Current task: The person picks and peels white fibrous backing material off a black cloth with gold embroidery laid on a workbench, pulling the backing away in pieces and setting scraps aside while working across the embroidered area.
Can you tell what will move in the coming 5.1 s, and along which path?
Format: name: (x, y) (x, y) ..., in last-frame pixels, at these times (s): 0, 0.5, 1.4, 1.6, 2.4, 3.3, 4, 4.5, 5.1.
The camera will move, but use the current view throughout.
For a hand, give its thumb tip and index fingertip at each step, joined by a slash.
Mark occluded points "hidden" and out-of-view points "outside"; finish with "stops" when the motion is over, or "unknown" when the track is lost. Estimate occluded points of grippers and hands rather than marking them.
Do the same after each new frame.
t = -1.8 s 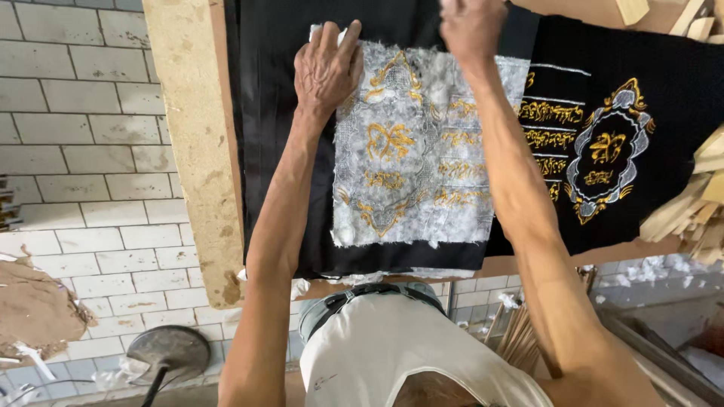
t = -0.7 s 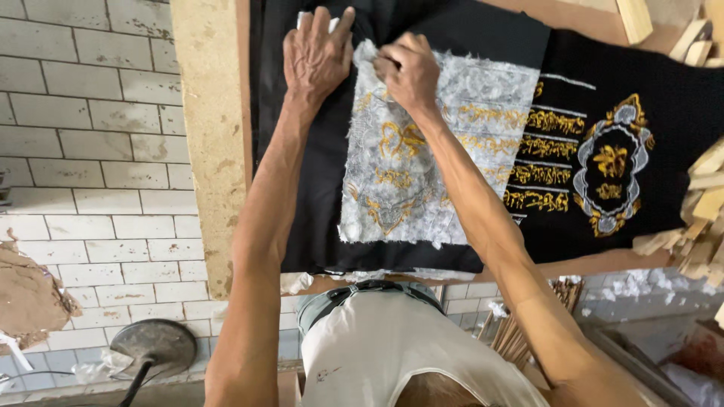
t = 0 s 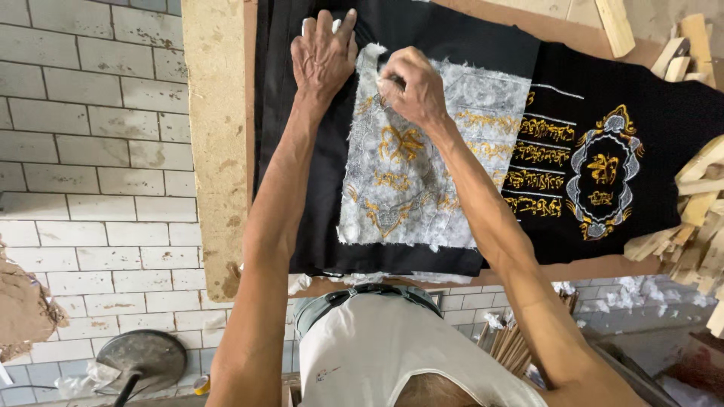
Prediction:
wad of white backing scraps: (317, 25) (320, 31) (321, 38) (327, 108) (314, 104) (337, 123) (286, 212) (288, 215) (290, 219)
small piece of white backing: (372, 63) (370, 105) (380, 113) (376, 111) (425, 62) hidden hidden hidden hidden
left hand: (353, 30)/(351, 5) (361, 30)/(358, 7) (354, 46)/(356, 26) (360, 107)/(357, 83) (350, 100)/(344, 70) (368, 136)/(366, 120) (329, 215)/(317, 201) (325, 222)/(319, 203) (329, 232)/(324, 208)
right hand: (379, 81)/(389, 76) (376, 105)/(379, 109) (374, 129)/(380, 97) (367, 111)/(366, 104) (413, 58)/(415, 54) (374, 118)/(359, 114) (355, 219)/(354, 195) (337, 219)/(331, 203) (374, 174)/(376, 176)

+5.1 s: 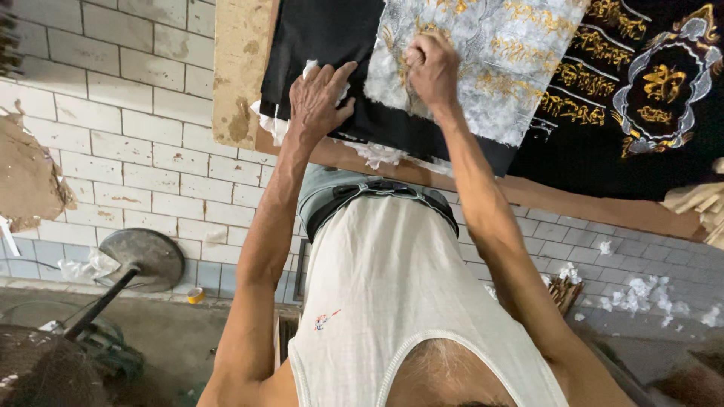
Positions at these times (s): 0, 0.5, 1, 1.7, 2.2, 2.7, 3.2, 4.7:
wad of white backing scraps: (312, 71) (308, 68) (312, 68) (329, 51) (328, 42) (345, 53) (368, 71) (373, 75)
ragged strip of white backing: (382, 88) (373, 82) (407, 66) (384, 36) (418, 71) (421, 84) (428, 104) (435, 102)
left hand: (351, 101)/(351, 65) (355, 85)/(353, 65) (358, 98)/(360, 64) (369, 68)/(368, 39) (370, 61)/(368, 33) (385, 68)/(388, 37) (399, 118)/(411, 72) (403, 103)/(400, 89)
right hand: (410, 49)/(411, 52) (364, 92)/(379, 86) (417, 58)/(427, 62) (385, 28)/(392, 31) (425, 34)/(428, 38) (426, 67)/(430, 70) (440, 98)/(433, 87) (424, 104)/(435, 97)

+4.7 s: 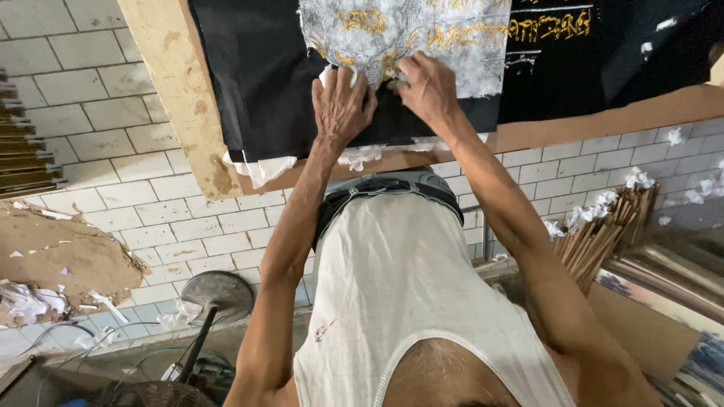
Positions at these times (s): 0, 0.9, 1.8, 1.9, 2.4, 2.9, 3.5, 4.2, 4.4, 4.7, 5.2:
wad of white backing scraps: (329, 76) (339, 69) (361, 57) (361, 58) (381, 61) (385, 63) (400, 73) (382, 139) (372, 117) (392, 116) (394, 114)
ragged strip of white backing: (400, 77) (431, 55) (501, 77) (503, 85) (473, 81) (511, 94) (511, 82) hidden hidden hidden hidden
left hand: (370, 90)/(361, 78) (395, 101)/(372, 81) (405, 84)/(392, 71) (405, 83)/(393, 71) (422, 82)/(412, 76) (424, 86)/(416, 84) (436, 97)/(426, 95) (394, 156)/(392, 140) (380, 122)/(379, 120) (409, 125)/(404, 122) (409, 125)/(412, 112)
right hand: (393, 81)/(401, 70) (437, 40)/(438, 39) (518, 77)/(526, 71) (531, 85)/(540, 85) (465, 90)/(478, 77) (498, 103)/(506, 98) (505, 85)/(512, 87) (410, 174)/(397, 150) (431, 128)/(436, 102) (431, 122)/(435, 110) (443, 109)/(445, 109)

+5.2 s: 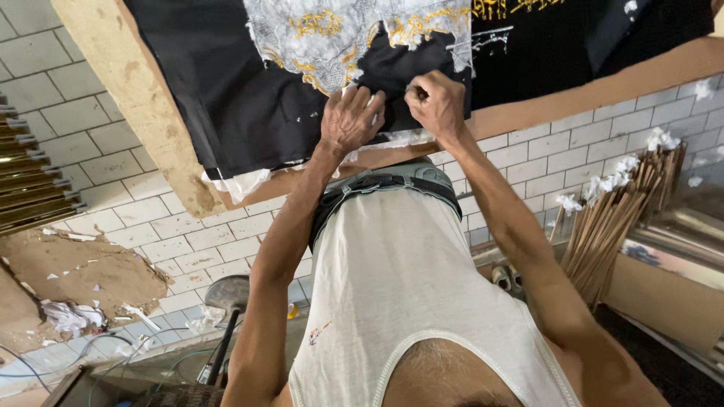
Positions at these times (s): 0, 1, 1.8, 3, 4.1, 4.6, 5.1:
wad of white backing scraps: (362, 99) (293, 94) (296, 91) (348, 42) (436, 95) (417, 90) hidden
left hand: (379, 109)/(379, 95) (322, 97)/(318, 96) (340, 95)/(323, 97) (367, 34)/outside (442, 89)/(439, 71) (442, 69)/(427, 57) outside
right hand: (412, 87)/(414, 87) (367, 84)/(369, 66) (363, 60)/(367, 64) (387, 26)/(394, 21) (454, 65)/(432, 62) (461, 66)/(404, 62) outside

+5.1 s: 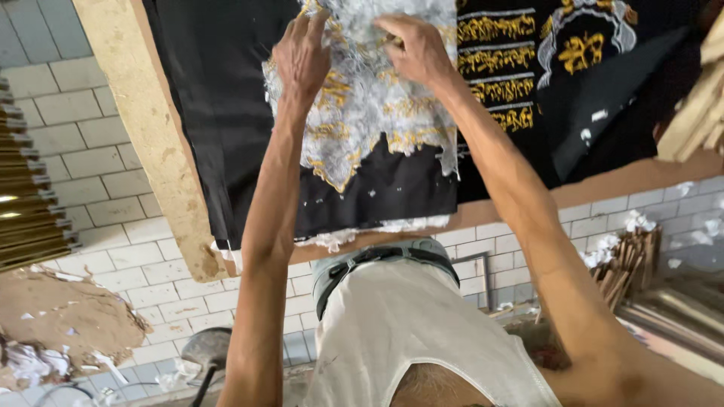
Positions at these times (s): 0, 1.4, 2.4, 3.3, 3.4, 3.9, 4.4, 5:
wad of white backing scraps: hidden (320, 10) (312, 3) outside outside (346, 28) (345, 30) (333, 77)
wide strip of white backing: hidden (422, 0) outside (448, 4) (451, 6) (450, 22) outside hidden
left hand: (331, 41)/(327, 9) (317, 4)/outside (315, 8)/outside outside outside (351, 22)/(347, 3) (349, 28)/(345, 7) (338, 82)/(341, 60)
right hand: (386, 44)/(374, 20) (331, 15)/outside outside/(333, 2) (465, 5)/(454, 16) (467, 9)/(470, 12) outside/(449, 1) outside (382, 54)/(378, 42)

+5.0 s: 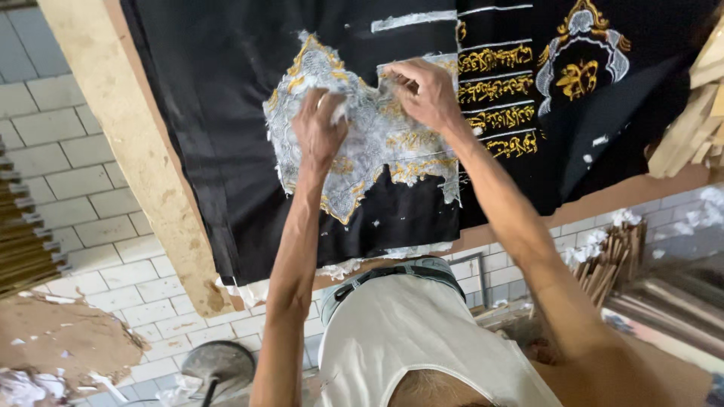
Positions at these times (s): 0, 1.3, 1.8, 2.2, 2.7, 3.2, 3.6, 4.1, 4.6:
black cloth with gold embroidery and white backing: (339, 138) (339, 138) (339, 138) (339, 138) (339, 138) (332, 193) (329, 186) (463, 175) (566, 156)
wad of white backing scraps: (337, 111) (432, 196) (451, 249) hidden hidden hidden hidden hidden hidden
left hand: (341, 114)/(345, 94) (436, 189)/(431, 169) (361, 207)/(343, 179) (308, 262)/(278, 232) (273, 260)/(254, 246) (274, 266)/(239, 253) (282, 242)/(273, 227) (302, 232)/(274, 212) (302, 234)/(272, 210)
right hand: (386, 88)/(382, 75) (446, 177)/(418, 167) (446, 245)/(445, 257) unknown

